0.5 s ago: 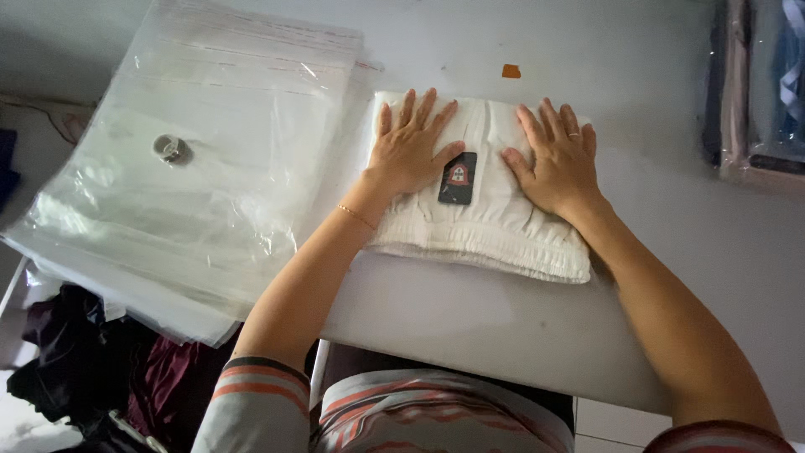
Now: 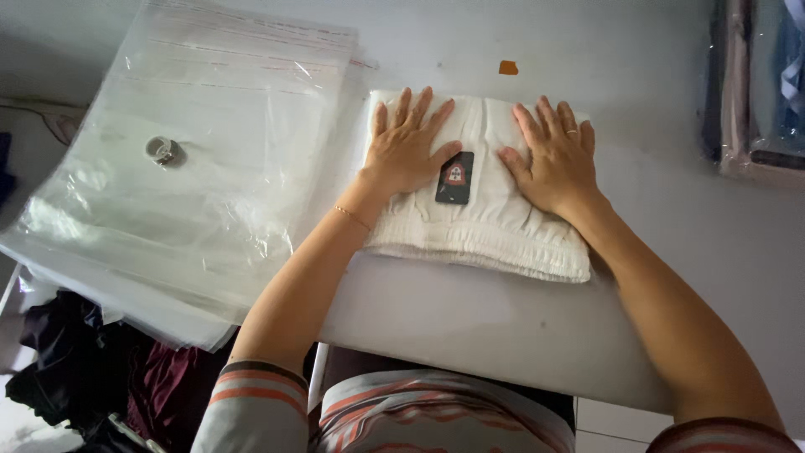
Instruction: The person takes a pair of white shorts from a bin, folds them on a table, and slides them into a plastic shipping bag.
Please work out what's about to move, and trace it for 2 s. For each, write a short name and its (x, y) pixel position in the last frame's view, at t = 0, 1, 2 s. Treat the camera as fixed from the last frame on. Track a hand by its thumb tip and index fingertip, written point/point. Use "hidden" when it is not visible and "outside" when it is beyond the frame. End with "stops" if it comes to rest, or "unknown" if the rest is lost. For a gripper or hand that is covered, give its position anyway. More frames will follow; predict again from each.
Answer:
left hand: (458, 143)/(451, 102) (501, 200)/(491, 154) (403, 155)/(362, 147)
right hand: (501, 149)/(517, 107) (502, 148)/(516, 104) (547, 162)/(566, 135)

